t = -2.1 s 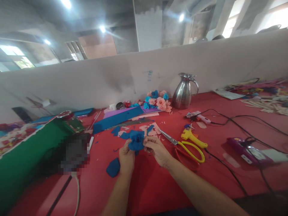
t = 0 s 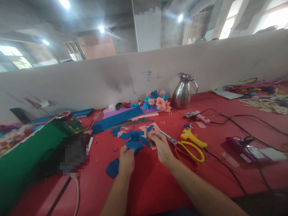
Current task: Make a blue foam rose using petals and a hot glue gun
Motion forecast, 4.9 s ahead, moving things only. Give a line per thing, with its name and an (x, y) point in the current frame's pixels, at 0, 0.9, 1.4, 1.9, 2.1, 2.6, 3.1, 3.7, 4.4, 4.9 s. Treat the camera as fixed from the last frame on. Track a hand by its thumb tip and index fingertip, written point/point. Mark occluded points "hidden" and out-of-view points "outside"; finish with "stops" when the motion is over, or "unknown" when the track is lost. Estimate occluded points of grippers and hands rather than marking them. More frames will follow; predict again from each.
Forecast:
blue foam rose: (135, 141) (125, 134) (107, 136) (80, 160) (87, 157) (89, 156) (98, 150) (116, 150) (116, 151) (117, 148)
blue foam petal: (112, 168) (112, 168) (112, 170) (112, 171) (111, 172) (113, 170) (127, 153) (135, 143) (136, 145) (136, 147)
left hand: (139, 143)/(137, 147) (130, 137)/(129, 140) (114, 139)/(115, 142) (88, 161)/(90, 162) (92, 161)/(95, 162) (95, 160)/(98, 162) (112, 152)/(109, 155) (133, 145)/(133, 146) stops
right hand: (149, 135)/(150, 140) (193, 133)/(191, 128) (144, 163)/(138, 165) (116, 172)/(118, 168) (120, 169)/(119, 168) (119, 169)/(118, 168) (128, 148)/(132, 150) (136, 143)/(138, 144) (138, 144)/(139, 140) (138, 145)/(137, 140)

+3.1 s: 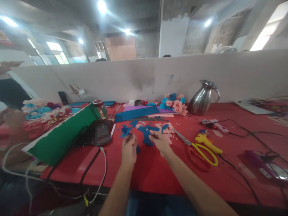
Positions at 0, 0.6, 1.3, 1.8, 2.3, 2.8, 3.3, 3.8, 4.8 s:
blue foam rose: (126, 131) (138, 135) (138, 136) (139, 133) (136, 134) (138, 134) (137, 134) (138, 134) hidden
blue foam petal: (148, 139) (155, 132) (155, 135) stops
left hand: (136, 135)/(133, 137) (153, 134)/(151, 135) stops
right hand: (148, 135)/(150, 138) (156, 133)/(156, 135) (156, 134)/(157, 132) (156, 135)/(155, 132) (158, 134)/(157, 133) (156, 137)/(152, 133) (156, 138)/(151, 133) (155, 137)/(151, 135) (158, 134)/(157, 136)

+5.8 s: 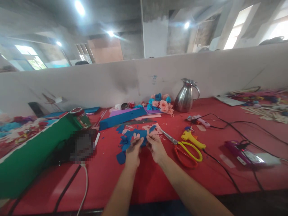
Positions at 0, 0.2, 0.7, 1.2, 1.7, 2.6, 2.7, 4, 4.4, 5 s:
blue foam rose: (126, 141) (129, 138) (144, 141) (147, 143) (147, 143) (148, 144) (148, 143) (145, 142) stops
yellow hot glue gun: (192, 139) (192, 139) (190, 134) (174, 150) (171, 150) (171, 148) (170, 147) (189, 130) (190, 135) (190, 135)
blue foam petal: (143, 138) (146, 138) (153, 151) (153, 151) (153, 151) (153, 151) (153, 151) (153, 151) (153, 144) (150, 136)
left hand: (143, 137)/(140, 138) (145, 136)/(142, 137) (152, 150)/(148, 149) (153, 152)/(148, 150) (154, 152)/(148, 151) (153, 153)/(147, 151) (154, 154)/(148, 151) (152, 149)/(146, 149) (149, 146)/(144, 142) unknown
right hand: (146, 136)/(147, 137) (157, 136)/(156, 138) (195, 139)/(193, 135) (172, 156)/(177, 164) (169, 155)/(170, 160) (168, 153)/(167, 154) (168, 151)/(164, 148) (190, 134)/(192, 132) (152, 145)/(151, 141) (150, 141)/(147, 142)

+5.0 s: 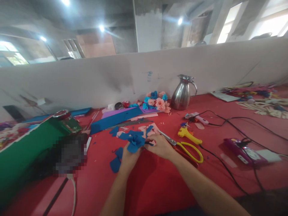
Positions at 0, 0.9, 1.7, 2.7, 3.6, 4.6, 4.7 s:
blue foam rose: (140, 145) (140, 143) (128, 136) (133, 139) (140, 139) stops
blue foam petal: (147, 142) (156, 132) (156, 131) (152, 134) (154, 134) (151, 135) (150, 135)
right hand: (147, 145)/(144, 146) (155, 129)/(152, 129) (156, 129)/(154, 129) (153, 130)/(153, 130) (150, 131)/(147, 129) (149, 134)/(147, 137) (148, 134)/(146, 137)

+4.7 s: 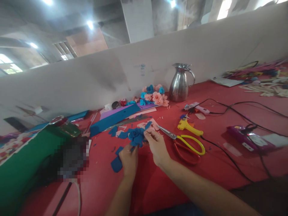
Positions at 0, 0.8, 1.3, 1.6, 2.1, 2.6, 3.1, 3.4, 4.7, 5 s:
left hand: (137, 143)/(138, 149) (138, 142)/(140, 146) (138, 143)/(141, 142) (138, 143)/(141, 142) (138, 144)/(142, 141) (135, 143)/(138, 140) (137, 142)/(137, 141) (138, 143)/(137, 143) (139, 143)/(140, 141) (141, 142)/(142, 141)
right hand: (144, 132)/(143, 135) (140, 136)/(139, 134) (139, 137)/(138, 137) (139, 139)/(138, 138) (140, 142)/(139, 142) (145, 133)/(143, 135) (141, 137)/(142, 138) (139, 140)/(139, 140) (147, 132)/(146, 129) (141, 140)/(141, 140)

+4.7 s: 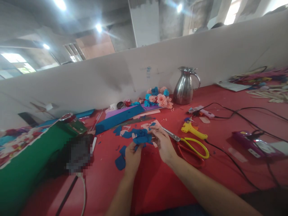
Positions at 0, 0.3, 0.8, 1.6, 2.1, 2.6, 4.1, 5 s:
blue foam rose: (142, 137) (141, 134) (141, 134) (141, 137) (139, 139) (141, 140) (138, 139) (135, 139)
left hand: (144, 142)/(144, 141) (145, 142)/(146, 141) (145, 142)/(145, 142) (143, 142)/(144, 142) (141, 143)/(139, 149) (141, 143)/(140, 148) (140, 147)/(136, 145) (139, 142)/(137, 141)
right hand: (152, 132)/(150, 129) (145, 140)/(145, 140) (144, 140)/(144, 141) (144, 140)/(141, 140) (149, 138)/(145, 138) (150, 135)/(147, 138) (147, 140)/(144, 140) (146, 139)/(146, 141)

